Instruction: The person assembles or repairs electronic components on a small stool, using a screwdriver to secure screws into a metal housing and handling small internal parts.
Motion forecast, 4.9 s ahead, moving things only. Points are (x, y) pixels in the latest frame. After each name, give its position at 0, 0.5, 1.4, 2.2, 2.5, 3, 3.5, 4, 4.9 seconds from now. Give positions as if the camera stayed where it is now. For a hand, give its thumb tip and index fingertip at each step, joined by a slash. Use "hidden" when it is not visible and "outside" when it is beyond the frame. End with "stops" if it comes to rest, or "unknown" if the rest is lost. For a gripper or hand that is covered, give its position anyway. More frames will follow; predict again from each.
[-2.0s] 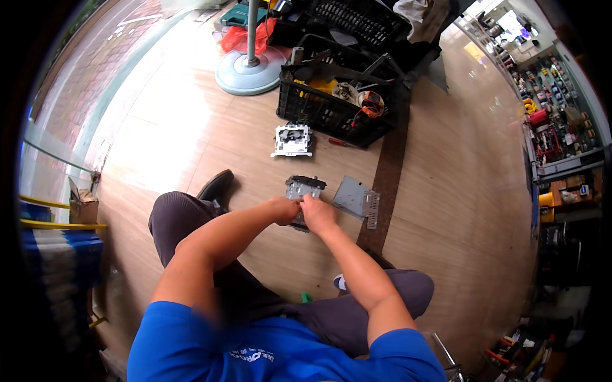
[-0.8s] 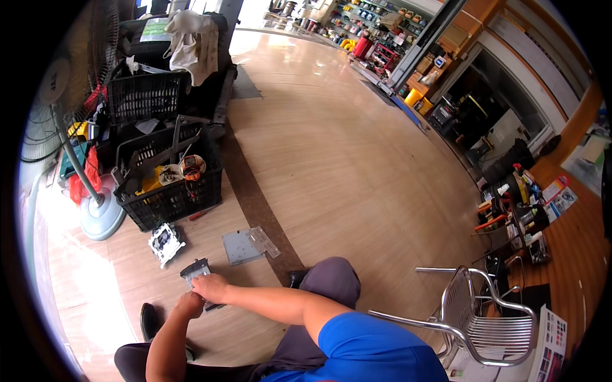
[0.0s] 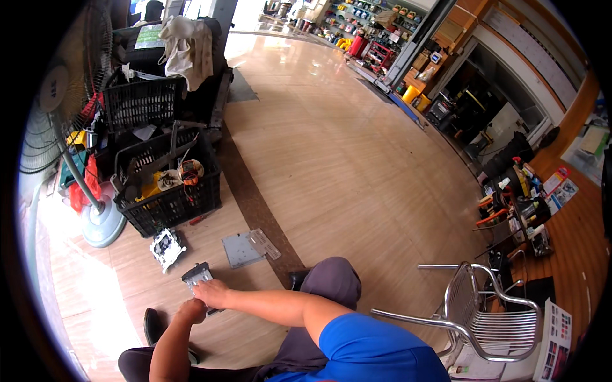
left hand: (205, 311)/(204, 304) (205, 306)/(207, 301) (205, 310)/(201, 302) (200, 301)/(202, 299) (203, 299)/(205, 295) (203, 299)/(203, 295) (204, 296)/(203, 295) (204, 297)/(204, 294) (205, 293)/(205, 290)

